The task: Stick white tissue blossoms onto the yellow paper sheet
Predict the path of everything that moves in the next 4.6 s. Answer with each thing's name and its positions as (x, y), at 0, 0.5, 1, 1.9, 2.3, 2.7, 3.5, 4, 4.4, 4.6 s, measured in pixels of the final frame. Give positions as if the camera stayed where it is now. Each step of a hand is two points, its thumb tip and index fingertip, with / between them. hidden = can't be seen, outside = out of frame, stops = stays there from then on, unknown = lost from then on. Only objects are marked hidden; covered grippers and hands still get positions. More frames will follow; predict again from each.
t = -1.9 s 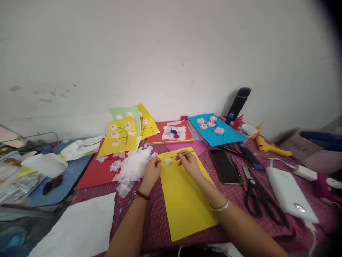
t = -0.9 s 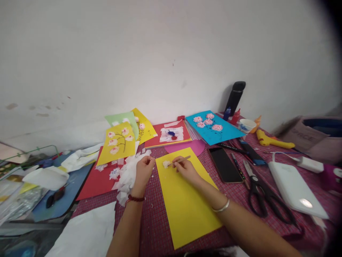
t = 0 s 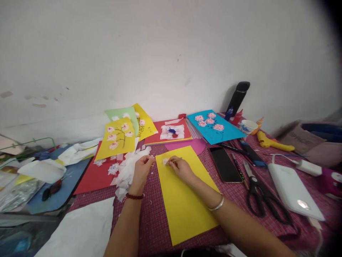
thin wooden stick: (175, 160) (184, 156) (182, 158) (181, 158) (181, 158) (181, 158) (182, 156) stops
small white tissue piece: (152, 161) (156, 161) (161, 162) (162, 161) (162, 161) (164, 160) (168, 161) (172, 154) (174, 156) (172, 158)
left hand: (154, 158)/(154, 160) (156, 158)/(157, 158) (160, 159)/(160, 160) (163, 161)/(162, 159) (159, 158)/(162, 159) (163, 160)/(163, 160) (166, 162)/(166, 161) (168, 163)/(170, 161) (168, 159)/(169, 161) (164, 159)/(165, 160)
right hand: (170, 163)/(168, 167) (177, 157)/(175, 157) (176, 159)/(174, 158) (177, 158)/(175, 158) (176, 158)/(175, 158) (178, 158)/(176, 158) (177, 158)/(176, 158) (183, 152)/(181, 153) (182, 153)/(182, 154) (180, 155)/(180, 155)

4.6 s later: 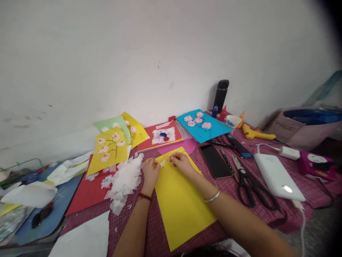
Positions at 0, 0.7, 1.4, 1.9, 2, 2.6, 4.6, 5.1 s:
left hand: (157, 164)/(158, 165) (159, 164)/(160, 165) (156, 163)/(159, 164) (160, 163)/(160, 163) (160, 164)/(161, 164) (157, 163)/(156, 161) (75, 207)/(77, 213) (63, 195)/(70, 184)
right hand: (171, 158)/(171, 158) (172, 158)/(172, 158) (167, 162)/(165, 162) (168, 163)/(165, 163) (168, 163)/(166, 163) (170, 162)/(168, 163) (172, 161)/(173, 160) (172, 160)/(172, 160)

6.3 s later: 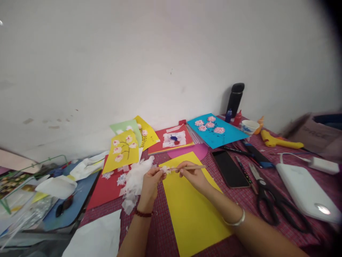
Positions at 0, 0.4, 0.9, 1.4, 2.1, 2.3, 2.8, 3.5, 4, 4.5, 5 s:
thin wooden stick: (187, 168) (185, 170) (185, 171) (188, 167) (191, 161) (192, 160) (191, 159) (184, 160) (182, 161) (182, 162) (185, 161)
small white tissue piece: (165, 170) (166, 171) (166, 171) (171, 172) (178, 164) (177, 164) (177, 164) (172, 167) stops
left hand: (164, 171)/(163, 169) (166, 172)/(166, 170) (165, 172)/(165, 173) (169, 175)/(169, 174) (164, 161)/(167, 157) (167, 165)/(167, 168) (169, 166)/(170, 168) (167, 167)/(167, 169) (166, 167)/(167, 169) (169, 167)/(171, 168) (167, 165)/(170, 165)
right hand: (181, 170)/(179, 169) (179, 172)/(176, 172) (177, 173)/(176, 172) (179, 168)/(177, 168) (187, 160)/(186, 162) (187, 159)/(187, 161) (186, 158)/(186, 161) (180, 162)/(179, 163) (179, 165)/(176, 165) (178, 166)/(175, 168) (181, 162)/(179, 164)

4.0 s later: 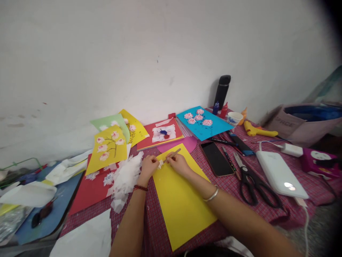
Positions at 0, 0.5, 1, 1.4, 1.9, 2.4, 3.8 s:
small white tissue piece: hidden hidden hidden hidden (141, 156) hidden (158, 165)
left hand: (156, 162)/(157, 164) (160, 162)/(161, 163) (157, 160)/(160, 160) (131, 160)/(132, 160) (144, 160)/(145, 162) (142, 165)/(144, 167) (158, 167)/(157, 168)

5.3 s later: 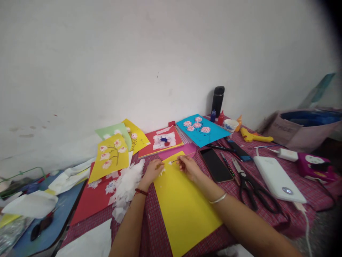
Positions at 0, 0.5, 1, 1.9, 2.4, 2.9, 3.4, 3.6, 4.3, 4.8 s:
thin wooden stick: (181, 159) (178, 163) (174, 163) (175, 163) (176, 163) (176, 163) (175, 163) (176, 166) (166, 177) (168, 176)
small white tissue piece: (170, 163) (168, 167) (163, 169) (163, 170) hidden hidden hidden hidden hidden hidden
small white tissue piece: hidden hidden hidden hidden hidden hidden (142, 164) (145, 177) (148, 185) (149, 184)
left hand: (162, 166)/(165, 165) (162, 167)/(164, 169) (160, 167)/(162, 169) (161, 169)/(164, 170) (144, 155)/(146, 152) (142, 159)/(139, 161) (141, 159)/(140, 159) (144, 171)/(145, 173) (146, 177)/(149, 184) (148, 186)/(150, 181)
right hand: (179, 157)/(179, 159) (175, 160)/(175, 161) (170, 165)/(169, 165) (171, 163)/(171, 165) (173, 162)/(173, 164) (174, 162)/(174, 164) (174, 163)/(173, 164) (169, 169)/(168, 170) (161, 179)/(160, 179) (163, 177)/(162, 177)

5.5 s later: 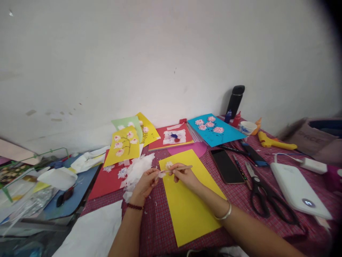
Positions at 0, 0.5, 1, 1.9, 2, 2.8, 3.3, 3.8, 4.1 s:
thin wooden stick: (177, 169) (178, 169) (177, 169) (182, 165) (182, 165) (186, 162) (181, 164) (183, 163) (184, 164)
small white tissue piece: (161, 174) (162, 173) (162, 173) (167, 166) (165, 166) (172, 166) (169, 165) hidden hidden
left hand: (158, 171)/(159, 173) (159, 171)/(159, 171) (162, 174)/(161, 172) (167, 172)/(168, 169) (167, 172)/(170, 169) (162, 175)/(164, 173) (163, 176)/(166, 175) (162, 176)/(161, 169) (161, 173)/(161, 172)
right hand: (173, 170)/(172, 170) (173, 170)/(172, 170) (172, 171)/(170, 170) (177, 165)/(174, 164) (178, 164)/(175, 163) (181, 162)/(179, 163) (177, 165)/(173, 166) stops

